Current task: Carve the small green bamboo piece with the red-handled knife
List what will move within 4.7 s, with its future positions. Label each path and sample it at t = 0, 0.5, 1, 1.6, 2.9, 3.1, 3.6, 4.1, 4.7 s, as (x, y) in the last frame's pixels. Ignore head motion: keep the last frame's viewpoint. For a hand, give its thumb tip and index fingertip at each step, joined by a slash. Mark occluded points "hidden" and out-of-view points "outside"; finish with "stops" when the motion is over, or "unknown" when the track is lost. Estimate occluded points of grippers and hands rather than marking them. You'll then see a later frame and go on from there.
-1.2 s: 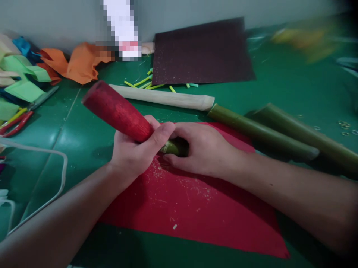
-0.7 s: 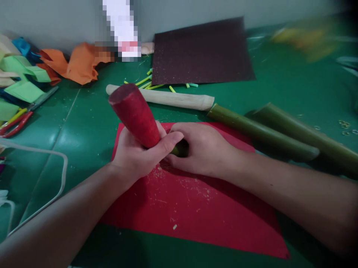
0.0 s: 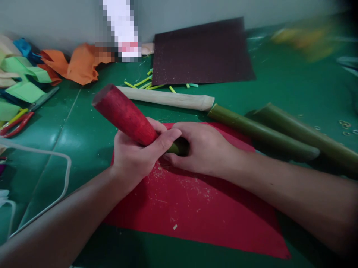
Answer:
red-handled knife: (129, 118) (130, 120) (116, 124) (135, 124) (124, 119) (137, 126) (119, 120) (136, 124) (134, 125)
left hand: (175, 126)/(166, 135) (178, 129)/(166, 147) (172, 123)/(164, 136) (178, 137)/(167, 150) (177, 129)/(164, 147) (180, 138)/(166, 150) (172, 126)/(164, 142) (178, 137)/(167, 148) (175, 136)/(166, 149)

